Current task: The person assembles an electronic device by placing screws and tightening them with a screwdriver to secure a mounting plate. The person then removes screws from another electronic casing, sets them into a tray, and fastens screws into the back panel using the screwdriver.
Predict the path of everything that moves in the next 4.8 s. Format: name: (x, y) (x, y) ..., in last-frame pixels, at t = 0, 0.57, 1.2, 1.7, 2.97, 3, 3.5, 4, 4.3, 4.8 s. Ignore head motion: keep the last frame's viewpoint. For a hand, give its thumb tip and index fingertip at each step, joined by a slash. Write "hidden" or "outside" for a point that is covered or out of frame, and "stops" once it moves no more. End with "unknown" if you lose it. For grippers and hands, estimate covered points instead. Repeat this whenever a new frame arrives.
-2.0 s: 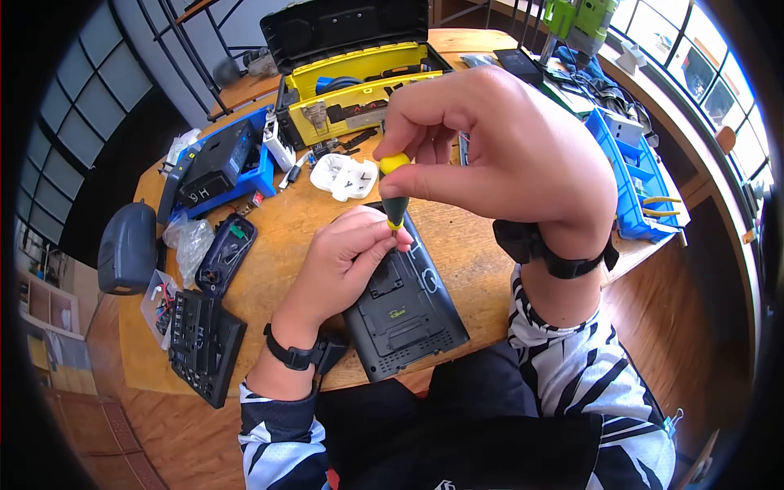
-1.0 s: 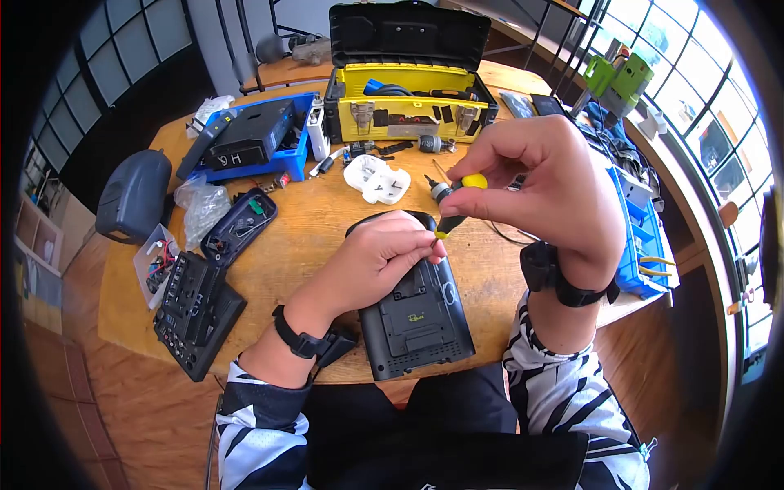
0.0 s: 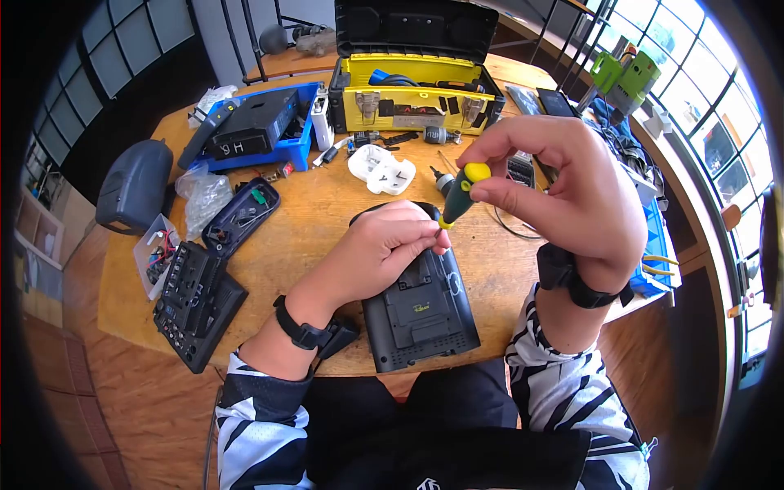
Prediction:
green and yellow screwdriver: (456, 205) (464, 206) (462, 211) (481, 187) (472, 153) (473, 153) (477, 152) (474, 153) (480, 150) (470, 155)
left hand: (431, 242)/(442, 241) (432, 241)/(441, 246) (433, 245)/(440, 246) (434, 268)/(437, 228) (391, 189)/(392, 184) (388, 185)/(389, 180) (397, 177)/(400, 172) (399, 174)/(398, 172) (391, 152)/(386, 145) (359, 224)/(364, 221)
right hand: (481, 194)/(477, 163) (472, 185)/(509, 172) (450, 190)/(516, 191) (481, 167)/(528, 167) (503, 138)/(490, 161) (502, 137)/(489, 160) (503, 137)/(487, 158) (499, 136)/(484, 158) (506, 135)/(493, 155) (502, 136)/(485, 159)

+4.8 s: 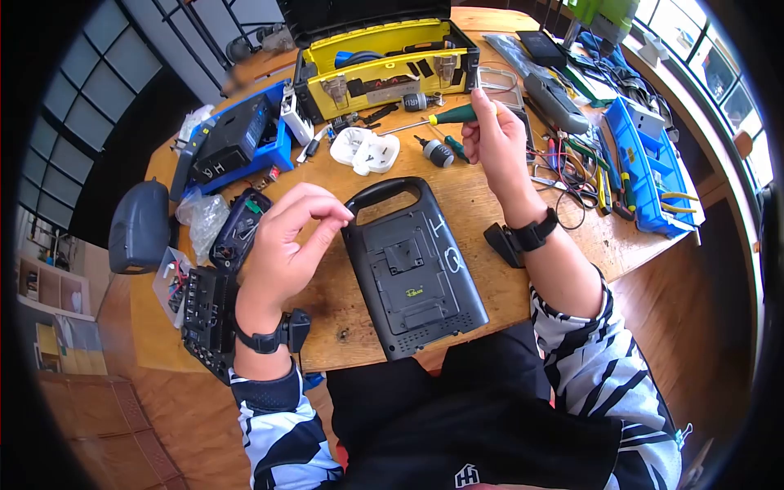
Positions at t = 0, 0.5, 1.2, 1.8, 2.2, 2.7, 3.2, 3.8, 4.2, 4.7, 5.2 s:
green and yellow screwdriver: (447, 116) (476, 120) (417, 217) (419, 221) (420, 218) (408, 237) (416, 264) (415, 272) (405, 254) (413, 264) (418, 263)
black battery charger with handle: (410, 269) (410, 269) (407, 269) (408, 269) (401, 271) (386, 270) (390, 271) (390, 271) (390, 270) (385, 277) (390, 277)
small black V-shaped mounting plate: (403, 256) (403, 256) (401, 257) (403, 260) (400, 256) (387, 260) (393, 261) (393, 262) (392, 262) (395, 266) (400, 263)
left hand: (339, 218)/(342, 214) (353, 253)/(360, 243) (350, 236)/(347, 226) (367, 265)/(362, 255) (362, 252)/(354, 245) (358, 249)/(351, 242) (359, 249)/(351, 241) (359, 248)/(352, 242) (359, 247)/(352, 241) (349, 239)/(339, 234) (346, 236)/(339, 231)
right hand: (476, 90)/(465, 117) (502, 98)/(477, 94) (419, 270)/(400, 214) (421, 264)/(401, 215) (422, 261)/(401, 216) (435, 335)/(381, 219) (432, 334)/(389, 253) (427, 334)/(385, 255) (431, 337)/(378, 238) (434, 339)/(380, 236) (449, 328)/(377, 249)

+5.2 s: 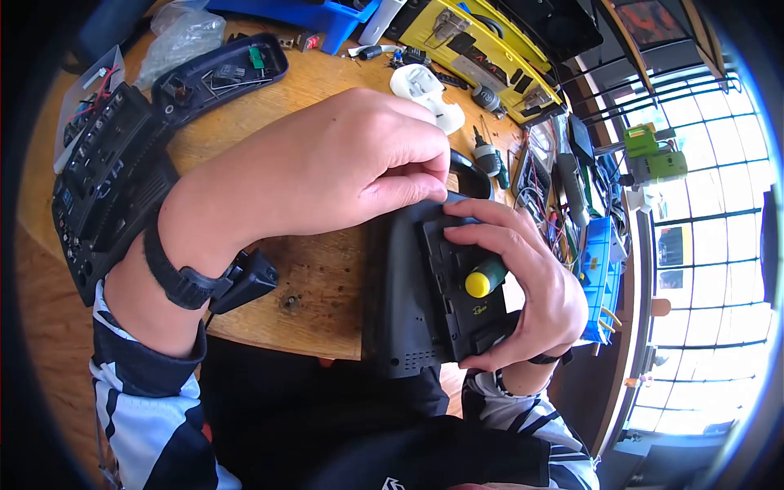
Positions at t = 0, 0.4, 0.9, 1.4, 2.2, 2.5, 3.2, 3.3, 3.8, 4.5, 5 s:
green and yellow screwdriver: (489, 273) (490, 276) (485, 277) (479, 279) (478, 280) (477, 280) (478, 279) (478, 278) (474, 281) (475, 278) (480, 259)
black battery charger with handle: (439, 269) (439, 269) (447, 266) (456, 259) (457, 259) (454, 258) (453, 260) (451, 260) (447, 261) (448, 260) (453, 247)
small black V-shaped mounting plate: (464, 261) (465, 261) (465, 258) (464, 254) (461, 254) (459, 253) (460, 254) (459, 255) (458, 255) (457, 251) (459, 235)
left hand: (430, 188)/(424, 175) (432, 202)/(427, 186) (420, 245)/(435, 231) (414, 243)/(452, 229) (420, 250)/(466, 222) (411, 314)/(479, 205) (417, 307)/(475, 201) (410, 304)/(471, 200) (406, 298)/(463, 199) (414, 304)/(459, 198) (423, 286)/(460, 180)
right hand: (468, 354)/(455, 229) (457, 360)/(457, 225) (445, 360)/(469, 217) (442, 356)/(474, 217) (447, 358)/(476, 220) (444, 358)/(480, 225) (443, 359)/(478, 227) (442, 359)/(477, 226) (441, 356)/(480, 224) (442, 349)/(483, 222) (443, 326)/(489, 210)

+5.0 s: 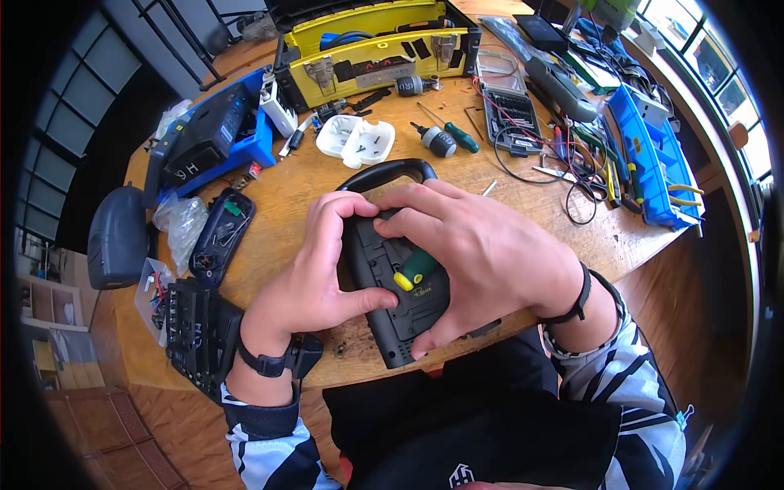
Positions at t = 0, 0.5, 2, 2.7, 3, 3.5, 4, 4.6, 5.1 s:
green and yellow screwdriver: (418, 266) (445, 113) (363, 192) (358, 196) (359, 195) (352, 202) (350, 204) (360, 213) (356, 224)
black battery charger with handle: (403, 263) (413, 272) (408, 272) stops
left hand: (398, 304)/(372, 212) (397, 301)/(371, 216) (395, 306)/(375, 216) (395, 306)/(376, 214) (396, 305)/(376, 212) (395, 307)/(373, 219) (383, 268)/(359, 238) (373, 257)/(366, 250) (380, 266)/(369, 244)
right hand: (422, 332)/(393, 227) (381, 123)/(376, 150) (338, 230)/(351, 191) (332, 231)/(341, 194) (334, 228)/(343, 192) (316, 228)/(342, 193) (327, 228)/(345, 175) (356, 212)/(331, 156) (332, 239)/(363, 179)

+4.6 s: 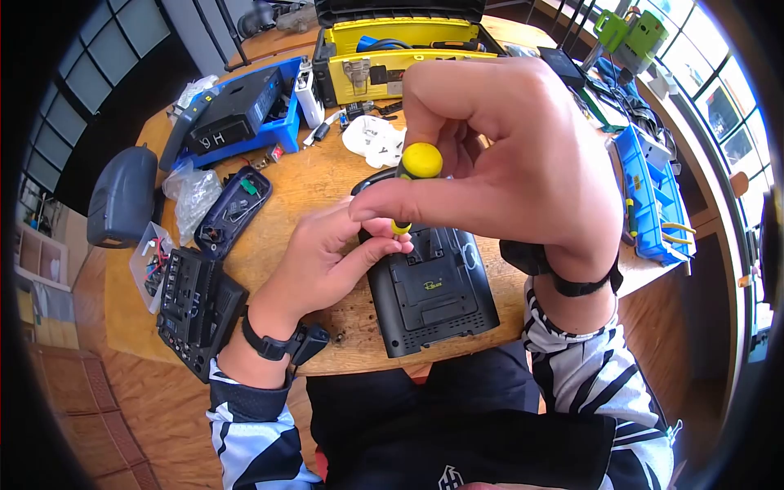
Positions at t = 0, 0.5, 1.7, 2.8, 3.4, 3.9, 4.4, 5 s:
green and yellow screwdriver: (410, 194) (409, 201) (395, 213) (376, 222) (389, 194) (531, 49) (592, 39) (603, 47)
left hand: (394, 247)/(388, 239) (401, 254)/(394, 233) (395, 250)/(384, 239) (388, 248)/(381, 244) (390, 245)/(389, 239) (457, 453)/(459, 447) (471, 329)/(469, 318) (476, 332)/(474, 321)
right hand: (406, 192)/(395, 140) (383, 212)/(422, 163) (381, 233)/(393, 166) (397, 214)/(362, 168) (386, 208)/(383, 157) (568, 15)/outside (626, 4)/outside outside/(626, 3)

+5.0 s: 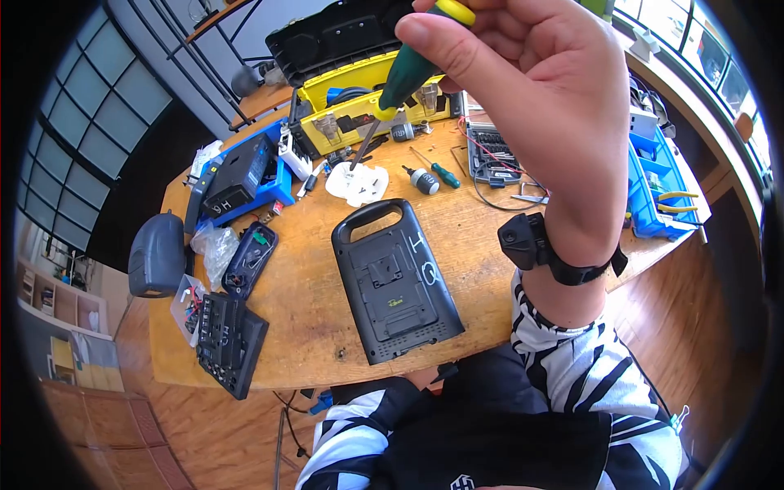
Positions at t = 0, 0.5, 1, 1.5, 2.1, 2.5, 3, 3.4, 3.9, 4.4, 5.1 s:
green and yellow screwdriver: (403, 81) (413, 77) (416, 80) (421, 77) (360, 146) (361, 156) stops
right hand: (400, 18)/(421, 12) (425, 19)/(435, 19) (417, 22)/(439, 24) (421, 28)/(441, 28) (348, 134)/(354, 111) (348, 152)/(351, 132) (347, 158)/(348, 139) stops

